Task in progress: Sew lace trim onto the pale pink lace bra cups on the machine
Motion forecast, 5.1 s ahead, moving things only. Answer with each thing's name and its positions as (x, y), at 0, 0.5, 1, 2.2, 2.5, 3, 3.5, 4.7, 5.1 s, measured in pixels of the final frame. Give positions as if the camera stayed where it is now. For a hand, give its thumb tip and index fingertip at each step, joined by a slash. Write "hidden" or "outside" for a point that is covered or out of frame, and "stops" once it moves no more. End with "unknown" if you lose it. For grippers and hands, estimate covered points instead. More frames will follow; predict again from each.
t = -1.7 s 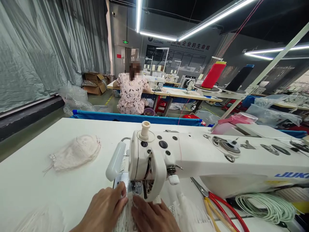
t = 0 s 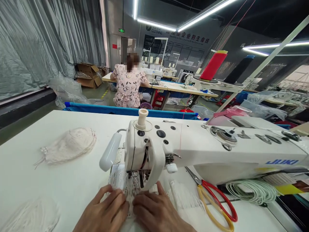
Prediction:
pale pink lace bra cup with trim: (129, 197) (129, 197) (128, 199) (126, 188) (123, 174) (122, 172) (120, 175) (127, 222) outside
left hand: (120, 206)/(128, 208) (117, 198)/(125, 204) (129, 212)/(126, 217) (125, 211)/(131, 204) (130, 196)/(134, 187) (126, 191)/(134, 186) (123, 199)/(128, 193) (114, 214)/(125, 212) outside
right hand: (138, 208)/(136, 212) (138, 207)/(137, 211) (139, 214)/(136, 217) outside/(136, 209) (128, 210)/(136, 186) (133, 207)/(137, 189) (137, 203)/(137, 191) (132, 222)/(134, 197) outside/(128, 231)

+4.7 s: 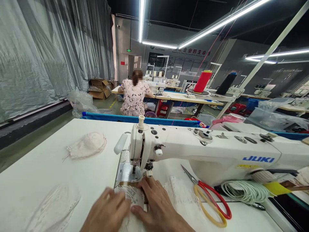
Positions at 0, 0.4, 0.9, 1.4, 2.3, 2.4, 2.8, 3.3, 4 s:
pale pink lace bra cup with trim: (131, 205) (126, 227) outside hidden hidden hidden hidden outside outside
left hand: (121, 196)/(130, 197) (120, 213)/(115, 217) outside unknown
right hand: (136, 207)/(137, 188) (138, 221)/(132, 211) outside unknown

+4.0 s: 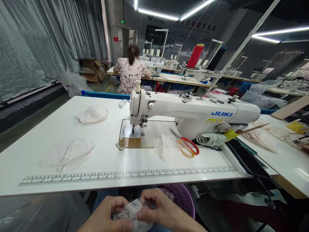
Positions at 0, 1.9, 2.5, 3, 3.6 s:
pale pink lace bra cup with trim: (134, 215) (130, 136) (127, 129) stops
right hand: (136, 218)/(142, 211) (138, 139)/(136, 139) (138, 137)/(136, 138) (139, 136)/(136, 136) (137, 140)/(135, 138)

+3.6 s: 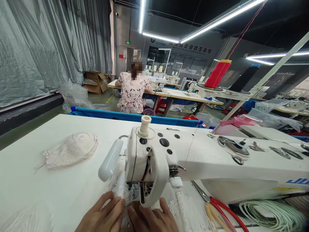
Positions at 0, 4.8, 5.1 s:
left hand: (118, 212)/(128, 213) outside unknown

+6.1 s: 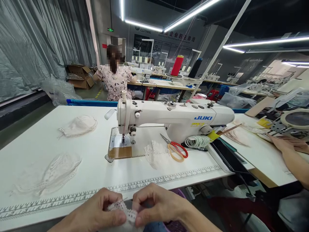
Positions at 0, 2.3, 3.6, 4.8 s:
pale pink lace bra cup with trim: (123, 218) (120, 148) (117, 151) outside
left hand: (126, 219)/(117, 219) (124, 145)/(127, 146) (116, 155)/(122, 157) outside
right hand: (140, 231)/(138, 222) (127, 145)/(126, 143) (121, 159)/(126, 147) outside

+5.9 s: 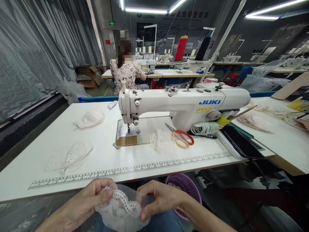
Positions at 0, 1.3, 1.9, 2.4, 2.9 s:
pale pink lace bra cup with trim: (123, 209) (127, 152) (119, 145) (121, 138) (122, 138)
left hand: (116, 190)/(117, 197) (122, 144)/(123, 144) (121, 137)/(116, 137) unknown
right hand: (143, 228)/(141, 215) (130, 155)/(134, 143) (129, 147)/(132, 146) (133, 137)/(131, 139) (134, 136)/(133, 138)

